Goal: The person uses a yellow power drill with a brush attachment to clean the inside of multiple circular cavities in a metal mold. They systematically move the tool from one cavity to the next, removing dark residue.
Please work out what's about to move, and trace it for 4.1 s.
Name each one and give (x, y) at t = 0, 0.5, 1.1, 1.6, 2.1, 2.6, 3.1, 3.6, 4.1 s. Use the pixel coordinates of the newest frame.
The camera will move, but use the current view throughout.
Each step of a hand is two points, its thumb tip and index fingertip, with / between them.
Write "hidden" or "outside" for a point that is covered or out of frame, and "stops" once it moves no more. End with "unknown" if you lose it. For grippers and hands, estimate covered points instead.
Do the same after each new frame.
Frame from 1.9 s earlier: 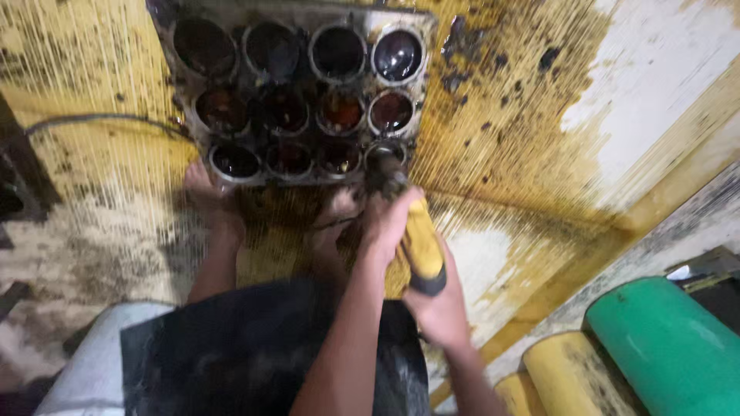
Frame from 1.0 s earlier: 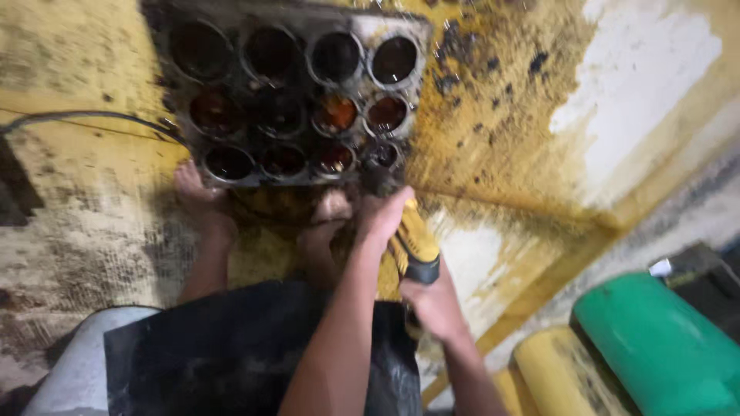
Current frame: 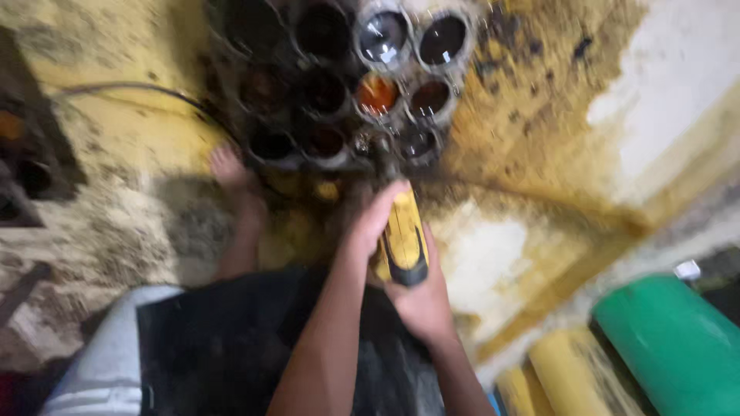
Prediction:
yellow power drill with brush attachment: (402, 225) (407, 229) (411, 227) (397, 229) (404, 235) (408, 231) (406, 226) (390, 245) (352, 234)
left hand: (407, 182)/(390, 187) (407, 180)/(406, 189) (406, 190)/(381, 201) (402, 182)/(396, 189) (406, 198)/(388, 200) (410, 184)/(396, 199) (404, 184)/(396, 196) (392, 202)/(384, 196) (349, 186)/(357, 187)
right hand: (397, 281)/(430, 225) (397, 279)/(420, 222) (394, 281)/(408, 225) (385, 283)/(407, 224) (386, 297)/(400, 250) (388, 282)/(395, 248) (384, 282)/(396, 230) (374, 303)/(405, 241) (332, 280)/(361, 216)

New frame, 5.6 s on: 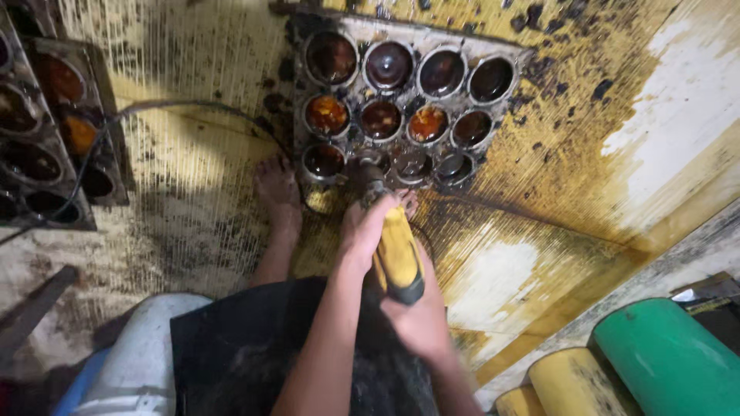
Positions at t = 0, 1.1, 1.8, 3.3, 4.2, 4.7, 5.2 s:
yellow power drill with brush attachment: (395, 245) (396, 241) (345, 239) (347, 229) (346, 233) (398, 237) (385, 238)
left hand: (391, 200)/(397, 199) (401, 209)/(399, 224) (342, 198)/(352, 204) (346, 188)/(351, 193) (343, 192)/(340, 187) (397, 194)/(398, 199) (378, 187)/(385, 190)
right hand: (379, 301)/(399, 239) (382, 302)/(408, 247) (340, 296)/(377, 238) (323, 282)/(350, 226) (328, 293)/(352, 232) (390, 295)/(406, 236) (377, 302)/(409, 225)

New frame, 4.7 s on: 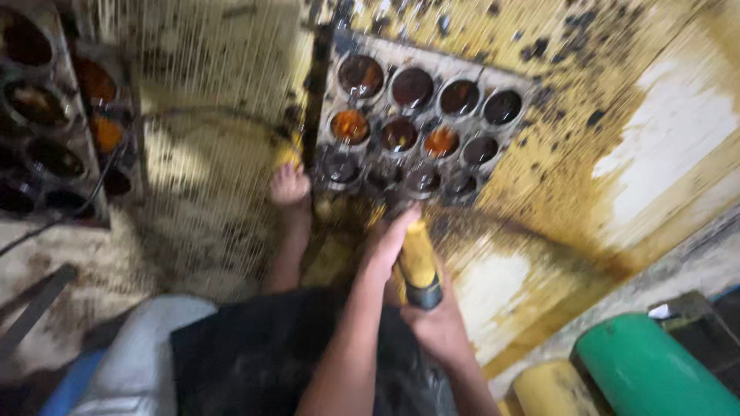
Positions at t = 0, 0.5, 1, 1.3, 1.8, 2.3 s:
yellow power drill with brush attachment: (415, 254) (407, 256) (379, 206) (385, 203) stops
left hand: (416, 212)/(414, 216) (401, 205)/(406, 208) (378, 157)/(384, 169) (383, 155)/(387, 171) (385, 155)/(391, 172) (388, 149)/(389, 165)
right hand: (407, 312)/(424, 254) (399, 320)/(432, 246) (365, 257)/(409, 195) (370, 253)/(403, 195) (374, 256)/(411, 195) (368, 242)/(394, 176)

